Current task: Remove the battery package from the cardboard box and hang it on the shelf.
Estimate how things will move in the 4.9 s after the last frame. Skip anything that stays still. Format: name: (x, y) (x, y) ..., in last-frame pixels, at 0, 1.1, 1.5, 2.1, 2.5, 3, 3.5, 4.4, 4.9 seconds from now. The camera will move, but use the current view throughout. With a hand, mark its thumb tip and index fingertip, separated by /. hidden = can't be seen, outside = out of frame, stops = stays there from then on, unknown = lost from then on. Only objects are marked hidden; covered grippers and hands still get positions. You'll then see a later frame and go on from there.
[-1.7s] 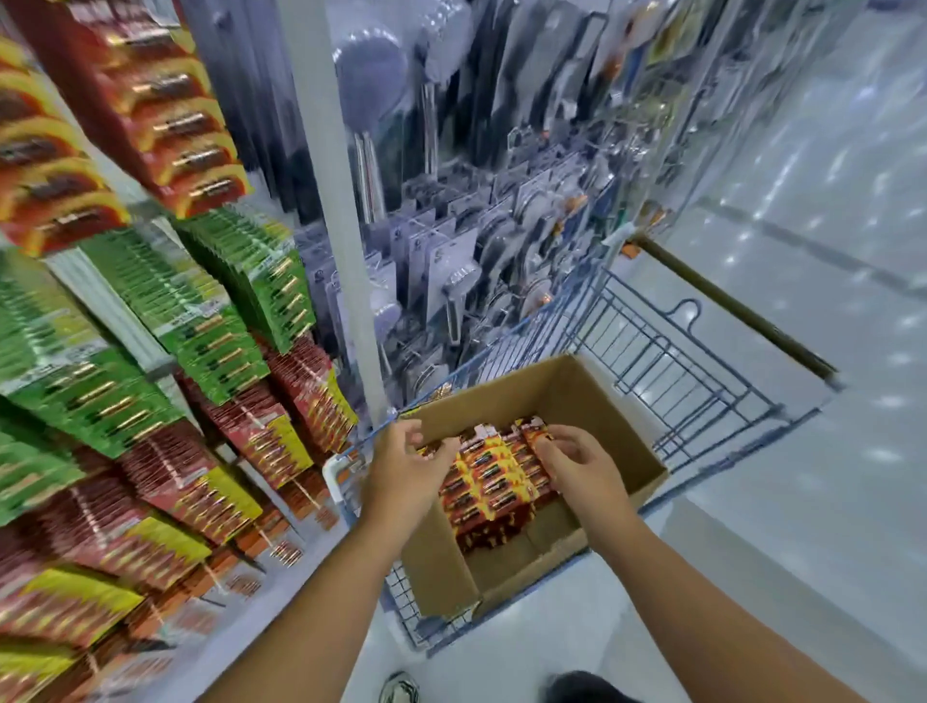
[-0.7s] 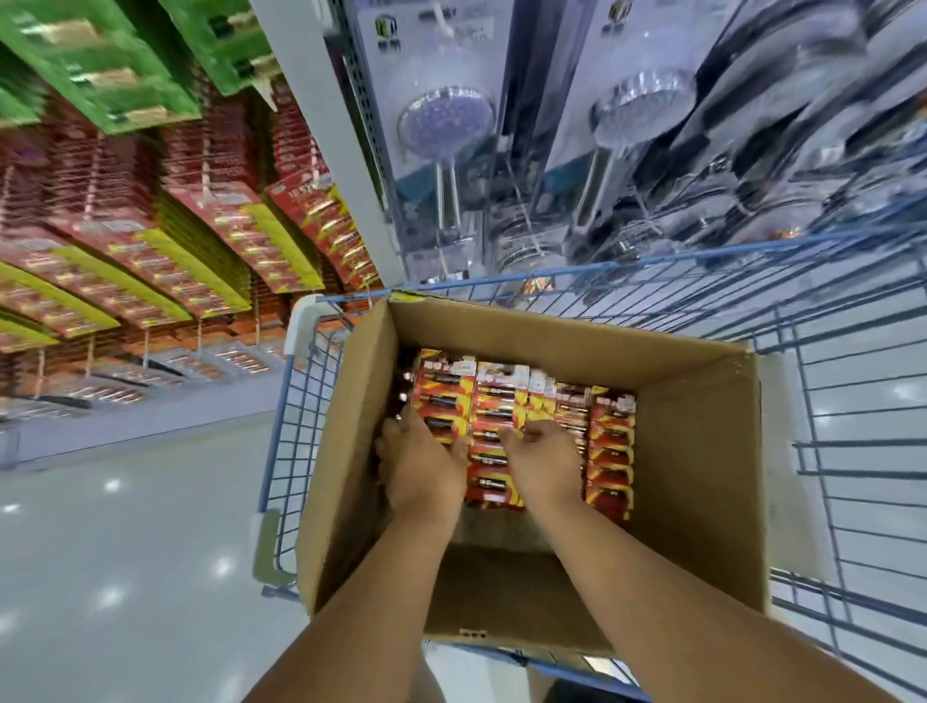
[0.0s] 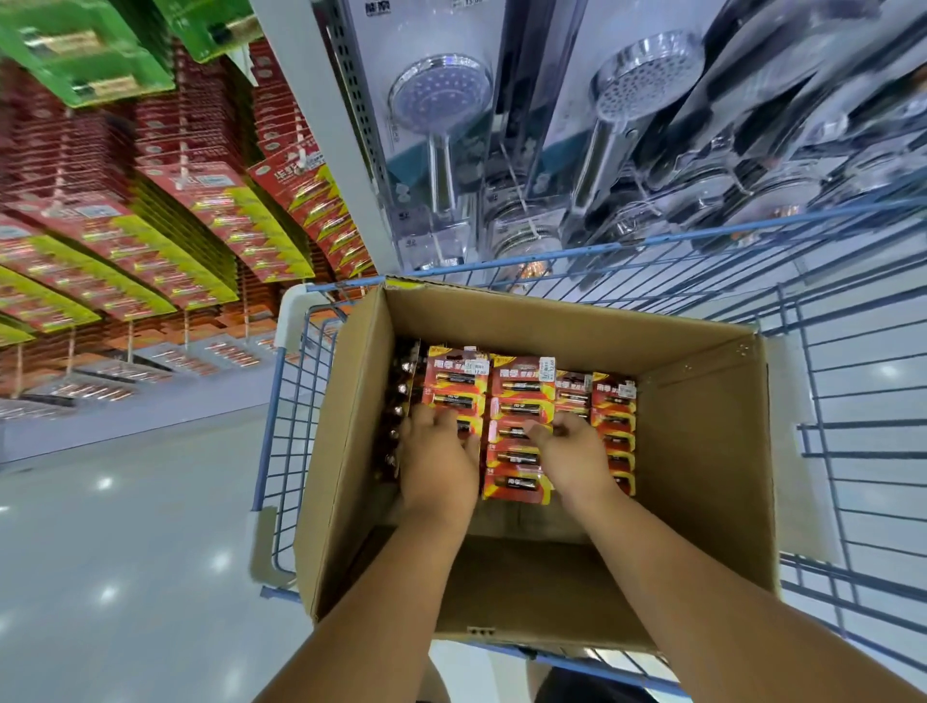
red and yellow battery pack: (452, 413) (311, 386) hidden hidden hidden hidden hidden hidden hidden
red and yellow battery pack: (520, 429) (538, 336) hidden hidden hidden hidden hidden hidden hidden
left hand: (471, 430)/(450, 410) (307, 395)/(276, 342) unknown
right hand: (531, 417)/(531, 417) (554, 310)/(531, 308) unknown

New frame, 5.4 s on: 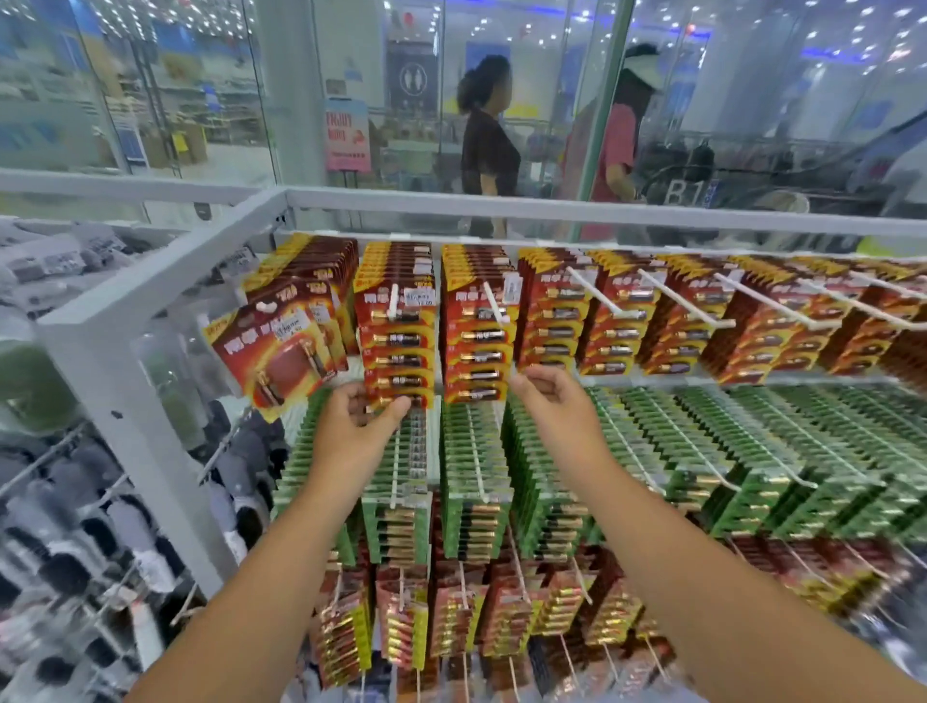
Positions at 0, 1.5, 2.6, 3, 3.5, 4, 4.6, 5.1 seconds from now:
left hand: (406, 394)/(371, 385) outside outside outside outside outside outside outside
right hand: (516, 375)/(523, 371) outside outside outside outside outside outside outside

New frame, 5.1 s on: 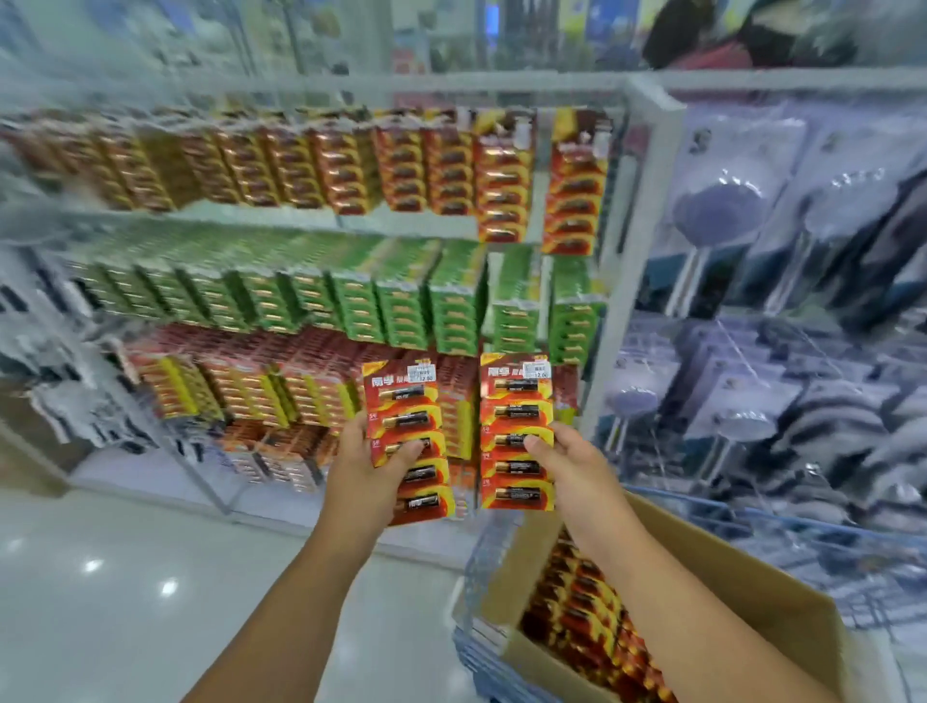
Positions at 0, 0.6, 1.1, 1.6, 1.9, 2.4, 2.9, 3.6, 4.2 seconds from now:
red and yellow battery pack: (407, 439) outside outside outside outside (23, 172) (76, 170) (79, 169) hidden
red and yellow battery pack: (517, 432) (152, 294) (90, 199) (62, 181) (56, 175) (72, 180) (121, 170) (120, 168) hidden
left hand: (404, 437)/(385, 413) outside outside outside outside (17, 157)/(29, 146) (75, 169)/(66, 153) (88, 204)/(97, 205) (232, 291)/(250, 281)
right hand: (519, 433)/(510, 425) (139, 282)/(166, 271) (94, 192)/(91, 191) (62, 171)/(62, 171) (58, 168)/(61, 168) (74, 171)/(78, 174) (119, 165)/(132, 175) (138, 199)/(157, 202) (275, 339)/(291, 333)

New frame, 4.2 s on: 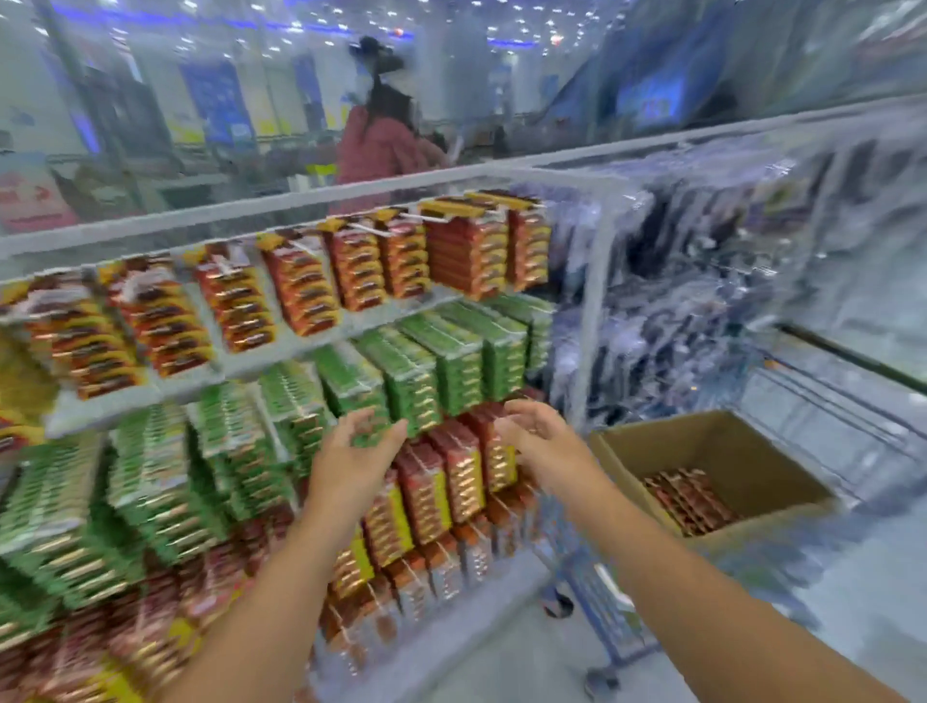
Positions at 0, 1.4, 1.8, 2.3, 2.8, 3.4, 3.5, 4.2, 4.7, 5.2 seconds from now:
red and yellow battery pack: hidden (697, 499) (697, 499) (697, 494) (688, 491) (697, 467) (695, 455) (645, 342) (525, 389) (153, 472)
red and yellow battery pack: hidden (719, 492) (719, 492) (714, 492) (705, 498) (716, 471) (720, 456) (671, 328) (552, 343) (317, 377)
left hand: (416, 418)/(392, 409) (700, 440)/(676, 445) (710, 475)/(690, 480) (703, 497)/(685, 497) (679, 493)/(670, 488) (686, 470)/(679, 467) (683, 457)/(676, 453) (625, 343)/(607, 342) (509, 384)/(474, 383) (126, 469)/(99, 456)
right hand: (510, 425)/(512, 414) (746, 445)/(752, 448) (736, 484)/(738, 488) (716, 501)/(724, 497) (705, 506)/(714, 496) (716, 474)/(713, 469) (722, 459)/(715, 454) (670, 322)/(660, 323) (559, 340)/(545, 337) (313, 371)/(301, 362)

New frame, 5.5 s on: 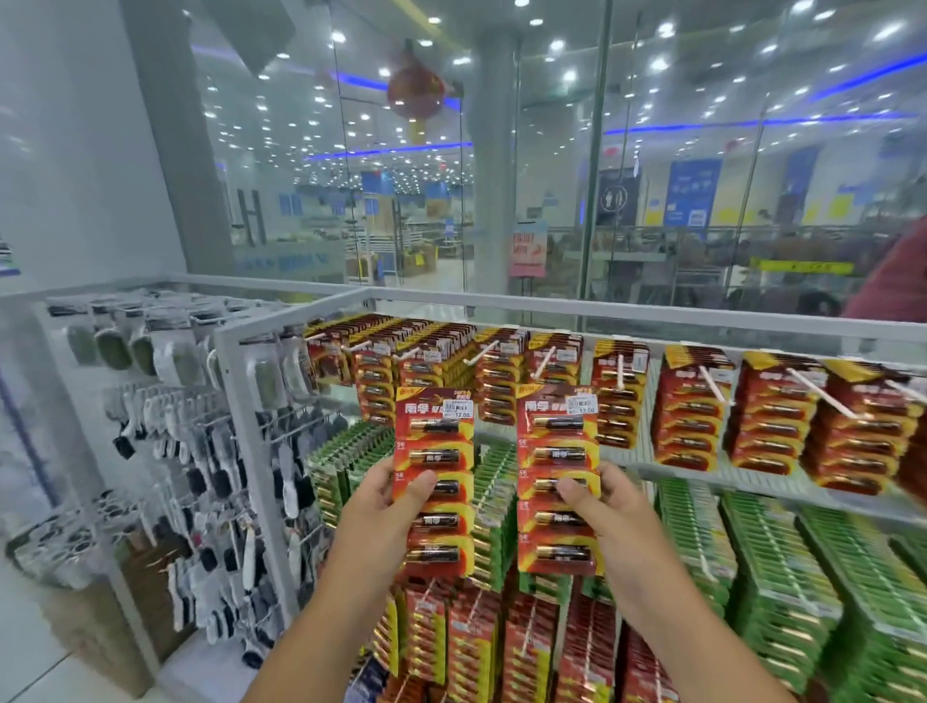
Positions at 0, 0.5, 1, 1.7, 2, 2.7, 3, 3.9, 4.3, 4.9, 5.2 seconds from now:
red and yellow battery pack: (435, 481) (365, 419) (319, 390) (353, 378) (355, 378) (404, 390) hidden hidden hidden hidden hidden
red and yellow battery pack: (559, 481) (453, 432) (392, 413) (426, 396) (425, 395) hidden hidden hidden hidden hidden hidden
left hand: (428, 471)/(425, 455) (363, 404)/(362, 400) (322, 377)/(338, 375) (366, 388)/(360, 386) (367, 408)/(361, 404) (555, 567)/(541, 540) outside outside outside outside outside
right hand: (559, 474)/(558, 462) (447, 426)/(449, 415) (386, 400)/(392, 395) (416, 391)/(437, 388) (424, 403)/(436, 405) (678, 676)/(708, 670) outside unknown

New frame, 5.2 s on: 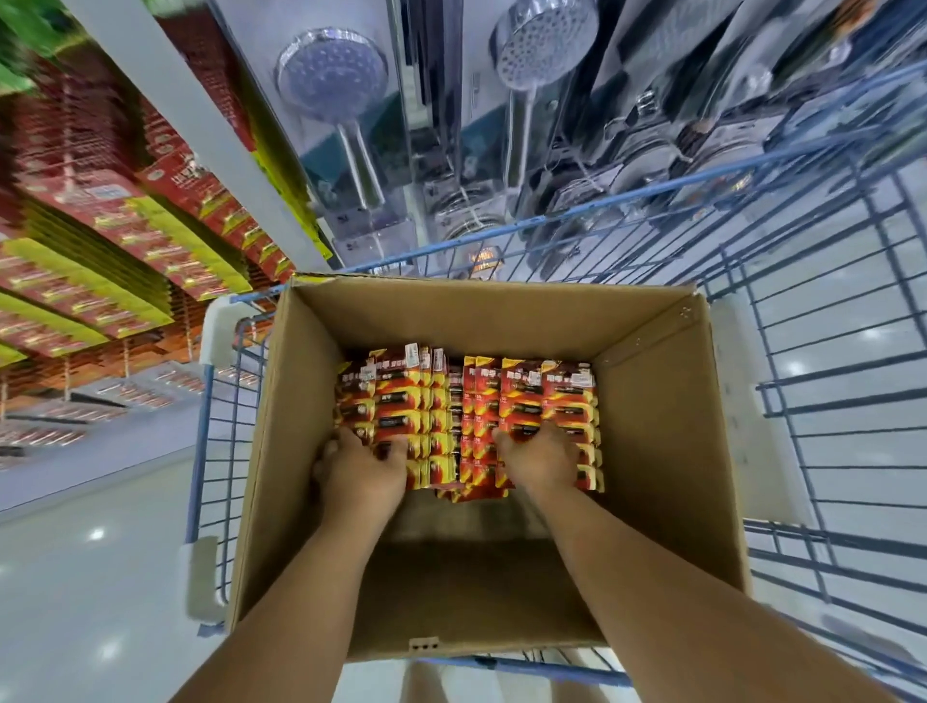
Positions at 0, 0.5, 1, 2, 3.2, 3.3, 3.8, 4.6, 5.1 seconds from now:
red and yellow battery pack: (356, 416) (371, 437) (387, 439) hidden hidden hidden hidden hidden hidden
red and yellow battery pack: (400, 412) (420, 415) (434, 413) hidden hidden hidden hidden hidden hidden
left hand: (398, 432)/(344, 426) (404, 438)/(374, 428) (419, 439)/(379, 418) unknown
right hand: (498, 426)/(537, 425) (493, 432)/(509, 414) (490, 432)/(522, 415) unknown

